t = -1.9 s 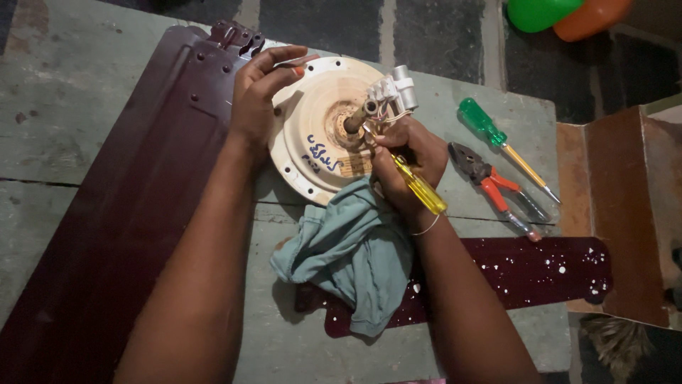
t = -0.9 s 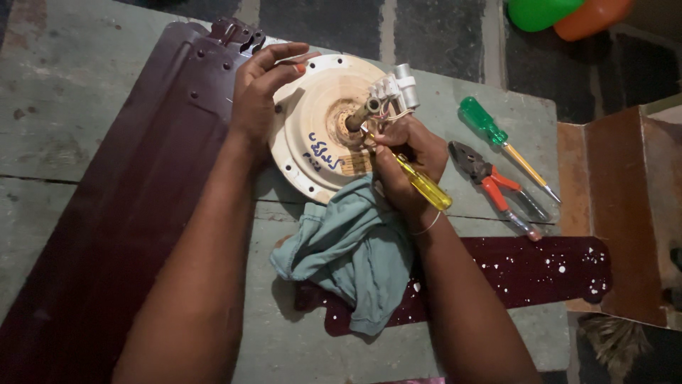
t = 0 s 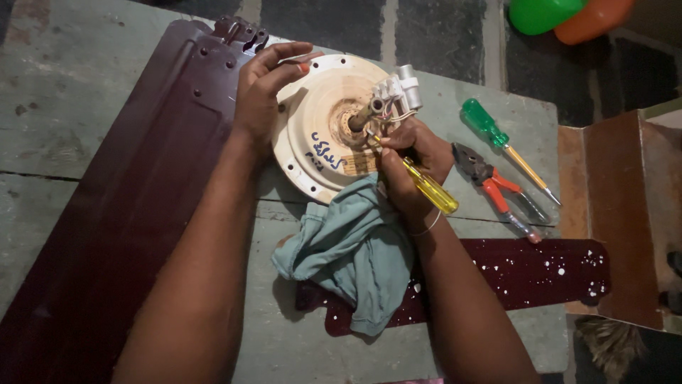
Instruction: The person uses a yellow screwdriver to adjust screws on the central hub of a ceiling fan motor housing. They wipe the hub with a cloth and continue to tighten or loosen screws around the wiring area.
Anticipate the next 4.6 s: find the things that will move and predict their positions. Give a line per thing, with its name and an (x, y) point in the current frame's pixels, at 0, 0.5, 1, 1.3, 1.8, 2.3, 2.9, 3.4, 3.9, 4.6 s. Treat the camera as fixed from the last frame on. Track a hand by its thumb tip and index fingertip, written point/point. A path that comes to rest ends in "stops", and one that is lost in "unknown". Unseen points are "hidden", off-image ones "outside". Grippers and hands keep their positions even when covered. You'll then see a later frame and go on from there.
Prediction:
yellow screwdriver: (418, 178) (418, 179) (414, 177) (417, 179) (407, 179) (404, 178) (406, 183) (399, 179) (424, 186) (437, 181)
left hand: (298, 68)/(309, 49) (297, 68)/(308, 48) (300, 69)/(309, 47) (299, 67)/(309, 47) (300, 67)/(309, 46) (299, 68)/(310, 47) (306, 70)/(313, 49) (307, 70)/(314, 49) (314, 78)/(314, 57) (278, 39)/(282, 39)
right hand: (389, 151)/(393, 152) (386, 153)/(397, 157) (380, 156)/(384, 157) (383, 156)/(387, 155) (377, 156)/(381, 154) (374, 157)/(378, 155) (374, 156)/(380, 154) (368, 156)/(378, 155) (400, 151)/(399, 144) (422, 141)/(421, 133)

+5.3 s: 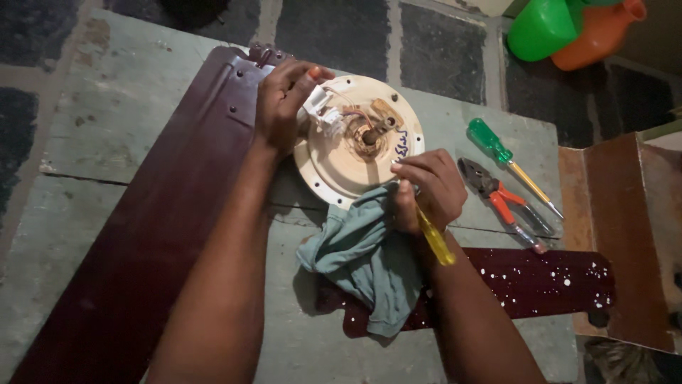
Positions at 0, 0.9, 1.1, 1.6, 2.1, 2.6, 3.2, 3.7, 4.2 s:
yellow screwdriver: (426, 224) (415, 207) (413, 197) (410, 207) (422, 187) (428, 187) (432, 183) (421, 185) (432, 181)
left hand: (314, 76)/(326, 77) (321, 79)/(330, 76) (319, 79)/(328, 75) (326, 83)/(322, 82) (325, 81)/(335, 90) (320, 82)/(330, 78) (333, 95)/(349, 78) (337, 108)/(355, 79) (335, 104)/(352, 81)
right hand: (402, 175)/(400, 163) (392, 172)/(391, 155) (387, 160)/(400, 156) (385, 170)/(392, 159) (399, 169)/(401, 160) (402, 170)/(405, 166) (405, 164)/(405, 163) (393, 169)/(395, 162) (408, 162)/(405, 161)

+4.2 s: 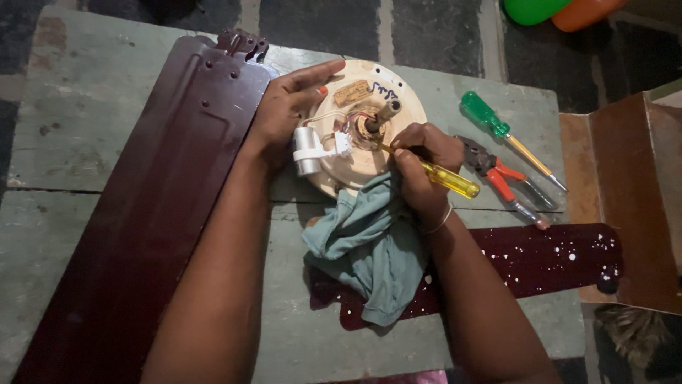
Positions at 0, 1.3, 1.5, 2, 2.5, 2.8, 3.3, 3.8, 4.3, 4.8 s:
yellow screwdriver: (430, 170) (427, 171) (429, 172) (429, 171) (423, 170) (430, 170) (422, 173) (419, 166) (421, 187) (423, 184)
right hand: (403, 151)/(400, 150) (401, 151)/(399, 151) (404, 152)/(402, 151) (402, 151)/(399, 152) (395, 151)/(394, 147) (405, 147)/(401, 147) (392, 154)/(391, 150) (391, 157)/(391, 146) (389, 166)/(398, 162) (392, 170)/(397, 162)

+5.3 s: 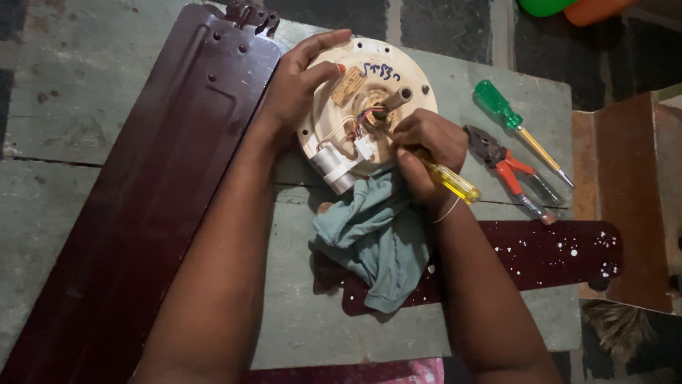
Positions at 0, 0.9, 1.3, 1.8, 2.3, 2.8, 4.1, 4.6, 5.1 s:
yellow screwdriver: (433, 169) (426, 175) (423, 173) (414, 172) (423, 178) (428, 179) (414, 177) (422, 182) (418, 178)
right hand: (401, 151)/(405, 144) (392, 159)/(399, 146) (388, 155)/(394, 143) (381, 153)/(389, 138) (393, 152)/(402, 147) (395, 154)/(403, 147) (382, 153)/(390, 143) (390, 158)/(399, 149) (386, 158)/(395, 146)

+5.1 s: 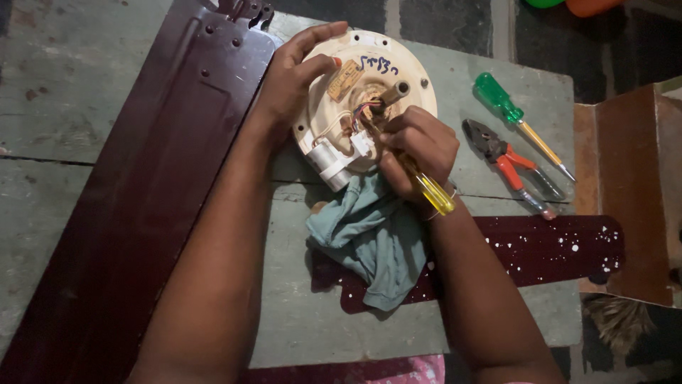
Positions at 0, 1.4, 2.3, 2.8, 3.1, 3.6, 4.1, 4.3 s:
yellow screwdriver: (416, 176) (427, 176) (418, 177) (422, 175) (423, 172) (429, 166) (429, 169) (427, 173)
left hand: (332, 66)/(345, 30) (331, 65)/(344, 31) (333, 66)/(344, 31) (332, 66)/(344, 28) (332, 67)/(344, 30) (330, 65)/(343, 29) (326, 55)/(339, 29) (300, 24)/(318, 14)
right hand: (383, 155)/(392, 143) (394, 145)/(400, 138) (388, 150)/(394, 142) (390, 148)/(399, 142) (396, 144)/(404, 139) (403, 135)/(412, 132) (404, 143)/(412, 139) (405, 146)/(412, 144)

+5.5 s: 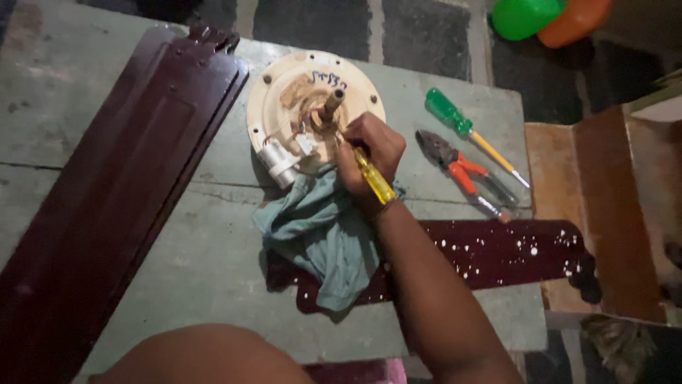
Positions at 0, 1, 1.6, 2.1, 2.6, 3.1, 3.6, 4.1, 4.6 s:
yellow screwdriver: (364, 166) (379, 149) (380, 152) (379, 152) (377, 153) (377, 149) (378, 147) (366, 159) (364, 157)
left hand: (351, 155)/(357, 139) (254, 60)/(243, 31) (292, 86)/(300, 55) stops
right hand: (345, 143)/(352, 141) (362, 130)/(364, 128) (355, 128)/(360, 129) (355, 131)/(358, 130) (350, 134)/(354, 131) (354, 126)/(357, 126) (355, 126)/(358, 125) (335, 139)/(343, 133) (335, 140)/(342, 135)

